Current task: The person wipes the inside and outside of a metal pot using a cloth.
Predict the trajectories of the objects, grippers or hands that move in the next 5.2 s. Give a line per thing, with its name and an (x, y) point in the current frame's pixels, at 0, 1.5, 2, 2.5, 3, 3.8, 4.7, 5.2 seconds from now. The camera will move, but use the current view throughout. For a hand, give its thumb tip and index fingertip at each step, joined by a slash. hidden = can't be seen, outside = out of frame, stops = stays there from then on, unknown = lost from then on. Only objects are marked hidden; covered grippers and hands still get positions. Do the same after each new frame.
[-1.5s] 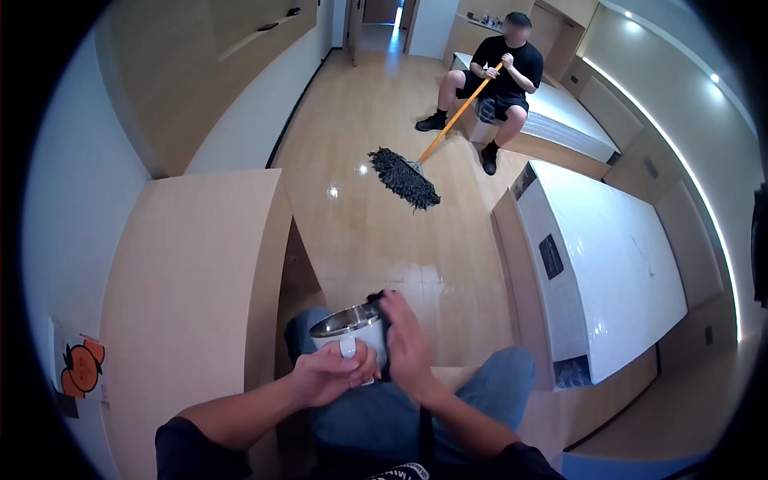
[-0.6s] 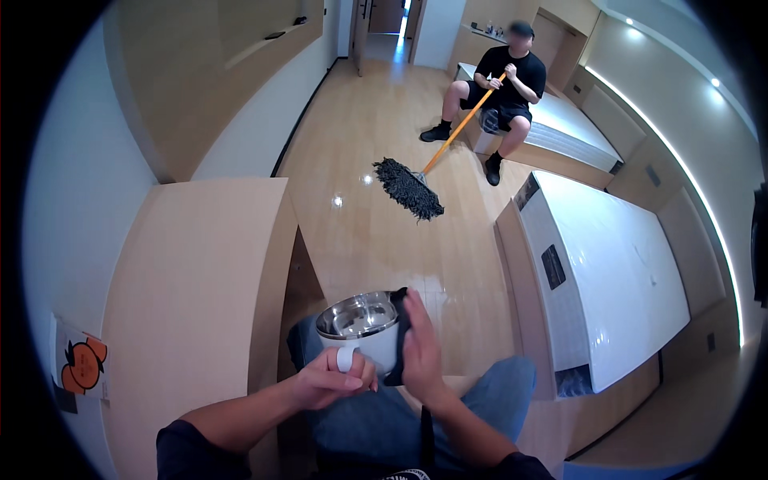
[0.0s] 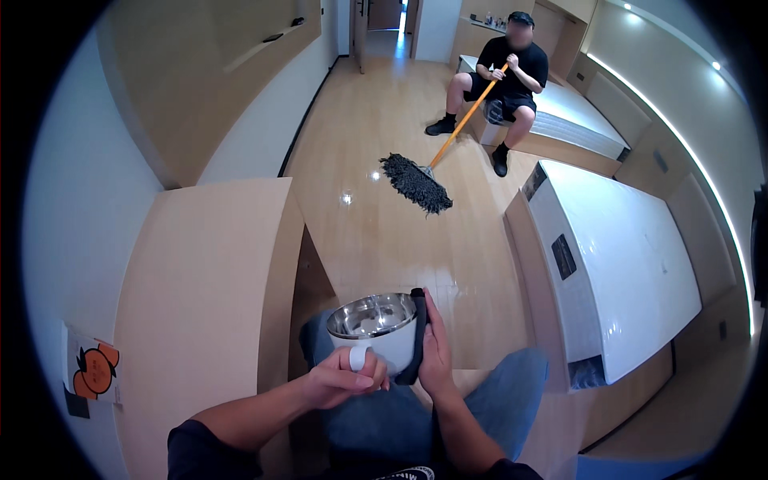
white metal pot with handle: (374, 332) (368, 333) (380, 345) (404, 357) (427, 381) (396, 334) (422, 367) (413, 348)
black cloth: (416, 336) (401, 335) (421, 347) (428, 325) (383, 328) (432, 339) (400, 315) (445, 321)
left hand: (366, 382)/(353, 381) (364, 423)/(400, 395) (373, 436)/(394, 420) (340, 431)/(357, 425) (334, 400)/(319, 406) (359, 343)/(340, 381) (345, 365)/(321, 389) (356, 340)/(331, 377)
right hand: (424, 327)/(420, 297) (400, 365)/(396, 337) (431, 350)/(426, 316) (438, 325)/(415, 309) (406, 352)/(378, 344) (446, 333)/(439, 308) (435, 340)/(404, 335) (453, 321)/(426, 313)

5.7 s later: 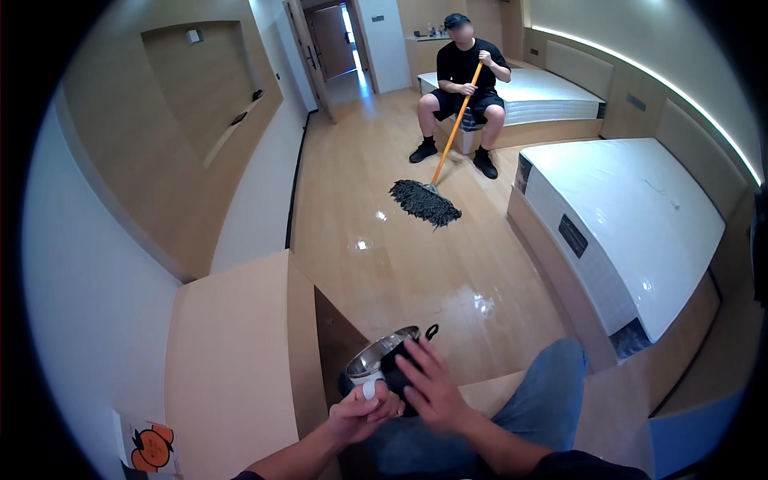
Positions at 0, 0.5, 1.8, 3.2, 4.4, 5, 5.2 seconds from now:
white metal pot with handle: (378, 362) (421, 382) (410, 369) (425, 377) (385, 386) (425, 379) (437, 381)
black cloth: (400, 366) (406, 344) (446, 374) (454, 362) (399, 364) (449, 404) (401, 347)
left hand: (373, 396)/(371, 404) (334, 390)/(332, 408) (333, 379)/(327, 402) (349, 414)/(347, 420) (375, 401)/(392, 398) (355, 406)/(360, 419) (365, 384)/(349, 412)
right hand: (407, 390)/(402, 353) (431, 356)/(408, 357) (440, 344)/(420, 343) (449, 343)/(428, 343) (408, 377)/(406, 348) (421, 364)/(401, 362) (434, 363)/(414, 363)

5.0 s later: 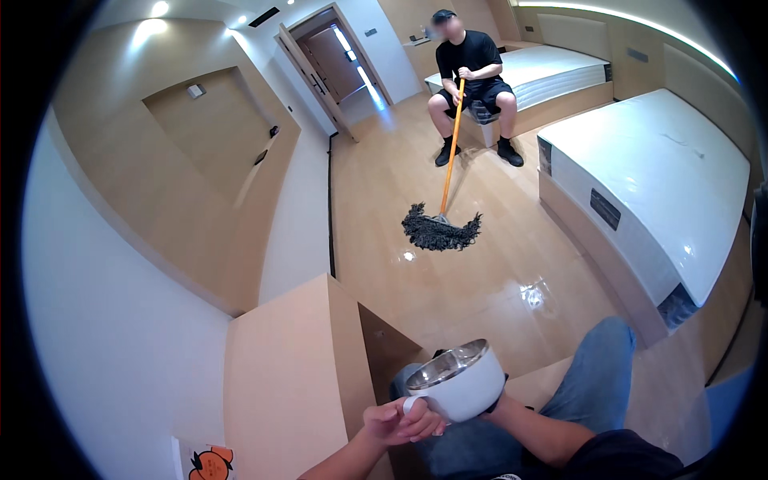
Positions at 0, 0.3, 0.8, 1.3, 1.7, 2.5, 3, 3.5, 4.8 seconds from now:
white metal pot with handle: (457, 380) (472, 381) (418, 392) (460, 384) (452, 379) (459, 384) (470, 381) (425, 387) (449, 382)
black cloth: (494, 402) (443, 353) (437, 374) (438, 358) (497, 347) (491, 349) (489, 330) (456, 369) (492, 352)
left hand: (392, 412)/(399, 424) (403, 391)/(391, 418) (415, 409)/(429, 405) (388, 385)/(388, 420) (415, 384)/(410, 411) (388, 409)/(400, 418) (410, 381)/(397, 413) (406, 404)/(413, 411) (397, 400)/(407, 415)
right hand: (464, 366)/(444, 367) (477, 364)/(456, 366) (446, 382)/(438, 354) (469, 370)/(449, 373) (497, 338)/(479, 334) (482, 352)/(463, 355) (497, 343)/(476, 345) (467, 372)/(457, 344) (495, 343)/(475, 339)

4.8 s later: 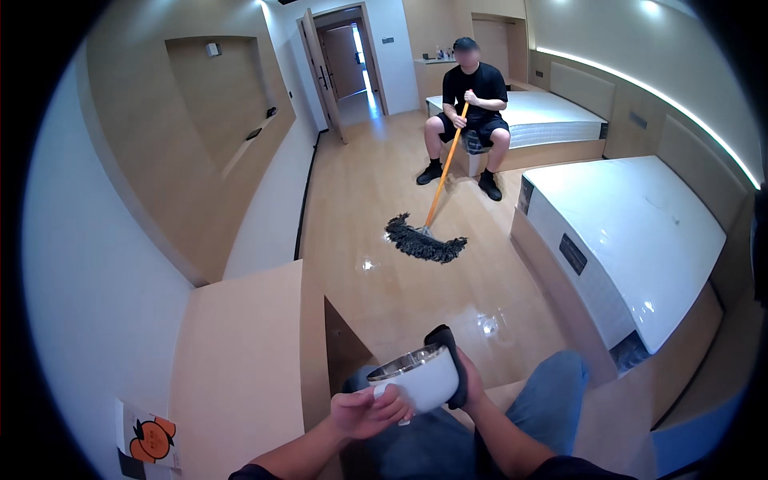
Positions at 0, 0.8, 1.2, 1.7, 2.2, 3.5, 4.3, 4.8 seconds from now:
white metal pot with handle: (416, 379) (421, 378) (384, 377) (429, 396) (417, 384) (386, 355) (392, 371) (407, 377)
black cloth: (451, 362) (454, 359) (412, 376) (407, 363) (442, 358) (415, 357) (423, 347) (441, 348)
left hand: (365, 390)/(371, 407) (376, 374)/(369, 403) (374, 390)/(382, 405) (369, 396)/(368, 427) (385, 382)/(385, 415) (400, 368)/(385, 388) (356, 402)/(339, 411) (346, 392)/(340, 423)
right hand: (456, 353)/(436, 347) (457, 354)/(435, 352) (421, 383)/(418, 351) (435, 377)/(408, 380) (451, 361)/(426, 363) (411, 376)/(416, 354) (434, 354)/(425, 317) (453, 364)/(444, 327)

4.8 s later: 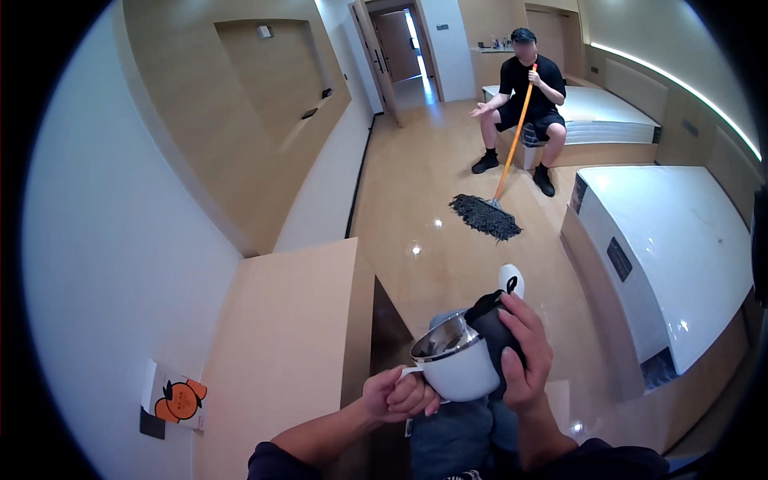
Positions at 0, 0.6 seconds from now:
black cloth: (494, 332) (476, 321)
left hand: (395, 367)/(382, 398) (399, 344)/(378, 372)
right hand: (504, 350)/(501, 312) (482, 324)/(476, 302)

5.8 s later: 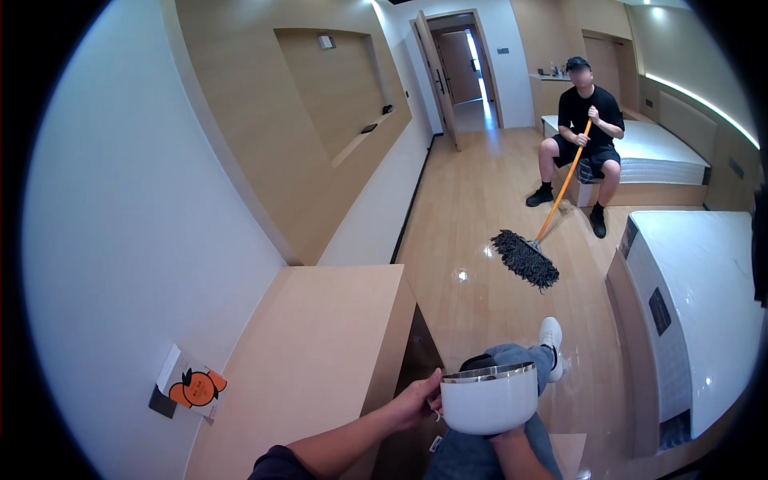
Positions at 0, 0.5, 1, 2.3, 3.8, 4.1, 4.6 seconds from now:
white metal pot with handle: (490, 398) (486, 403) (491, 407) (486, 383) (481, 399) (485, 408) (492, 396)
black cloth: hidden hidden hidden (540, 362) (530, 370) (492, 364) (516, 348)
left hand: (436, 367)/(439, 399) (428, 370)/(453, 393) (434, 370)/(448, 401) (428, 370)/(424, 403) (427, 412)/(403, 429) (413, 408)/(393, 424) (429, 385)/(408, 417)

